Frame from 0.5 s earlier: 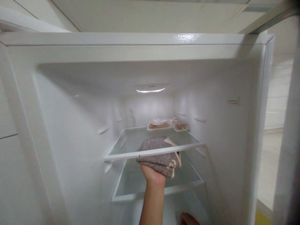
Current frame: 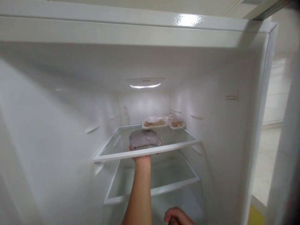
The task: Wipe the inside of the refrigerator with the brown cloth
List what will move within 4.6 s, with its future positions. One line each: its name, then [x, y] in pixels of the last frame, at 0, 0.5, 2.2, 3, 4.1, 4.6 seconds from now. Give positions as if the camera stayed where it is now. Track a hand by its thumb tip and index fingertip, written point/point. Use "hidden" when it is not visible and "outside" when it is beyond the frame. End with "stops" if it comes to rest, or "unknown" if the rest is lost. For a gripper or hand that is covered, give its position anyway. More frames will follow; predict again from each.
brown cloth: [145, 141] [160, 160] [139, 168] [210, 174] [166, 139] [159, 142]

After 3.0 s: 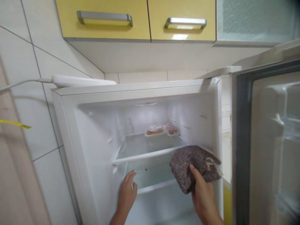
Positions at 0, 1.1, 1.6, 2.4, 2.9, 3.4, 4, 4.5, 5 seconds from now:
brown cloth: [194, 166] [165, 144] [159, 146] [129, 155] [129, 141] [131, 134] [130, 152] [130, 141] [130, 144]
left hand: [132, 181]/[137, 174] [125, 168]/[130, 155] [129, 166]/[130, 155] [148, 175]/[140, 152] [140, 142]/[138, 139] [142, 137]/[139, 133] [140, 153]/[140, 147] [142, 140]/[139, 137] unknown
right hand: [188, 164]/[192, 158] [161, 156]/[156, 146] [156, 160]/[154, 148] [162, 159]/[158, 150] [164, 157]/[159, 150] [165, 158]/[159, 150] [166, 160]/[159, 150] stops

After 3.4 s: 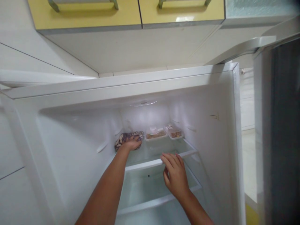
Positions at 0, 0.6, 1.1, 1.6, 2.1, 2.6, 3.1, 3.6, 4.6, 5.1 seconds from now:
brown cloth: [129, 139] [124, 162] [127, 147] [126, 151] [125, 157] [161, 156] [149, 157] [125, 159] [95, 147] [101, 132]
left hand: [141, 141]/[138, 137] [137, 163]/[137, 155] [140, 147]/[138, 142] unknown
right hand: [167, 169]/[159, 159] [169, 172]/[159, 159] [169, 172]/[159, 159] [169, 172]/[159, 159] [169, 174]/[160, 159] [181, 164]/[176, 146] [188, 161]/[186, 150] [189, 164]/[185, 152] [176, 166]/[169, 156] [176, 168]/[169, 156]

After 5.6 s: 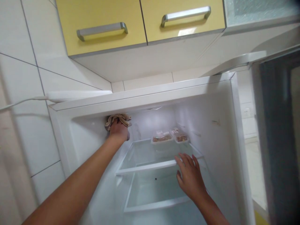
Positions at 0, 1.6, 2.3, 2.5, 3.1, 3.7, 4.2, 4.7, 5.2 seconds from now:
brown cloth: [118, 124] [127, 138] [123, 160] [127, 154] [153, 144] [152, 144] [169, 121] [144, 118] [168, 116]
left hand: [127, 132]/[130, 128] [137, 144]/[140, 142] [130, 166]/[139, 160] [137, 156]/[140, 152] [147, 138]/[152, 134] [152, 155]/[155, 143] [141, 158]/[143, 153] [141, 160]/[143, 158] [141, 160]/[143, 158]
right hand: [181, 170]/[174, 158] [181, 170]/[173, 158] [182, 171]/[174, 158] [181, 171]/[174, 158] [150, 138]/[151, 134] [157, 135]/[150, 138] [161, 132]/[163, 124] [139, 125]/[137, 120] [160, 123]/[161, 118]

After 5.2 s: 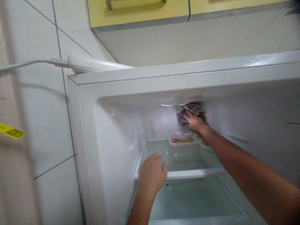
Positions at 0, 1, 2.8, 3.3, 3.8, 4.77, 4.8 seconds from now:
brown cloth: [191, 114] [155, 134] hidden hidden [222, 126] [287, 130] [289, 130]
right hand: [180, 121]/[181, 116] [153, 142]/[151, 140] unknown

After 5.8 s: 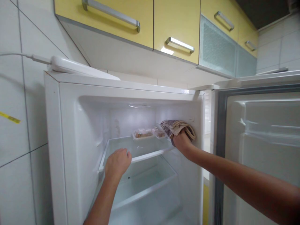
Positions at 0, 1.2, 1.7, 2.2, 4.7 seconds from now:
brown cloth: [178, 130] [160, 119] [170, 111] [133, 112] [116, 115]
right hand: [175, 138]/[171, 132] [167, 110]/[157, 113] [179, 101]/[174, 93] [142, 105]/[135, 99] [126, 110]/[124, 105]

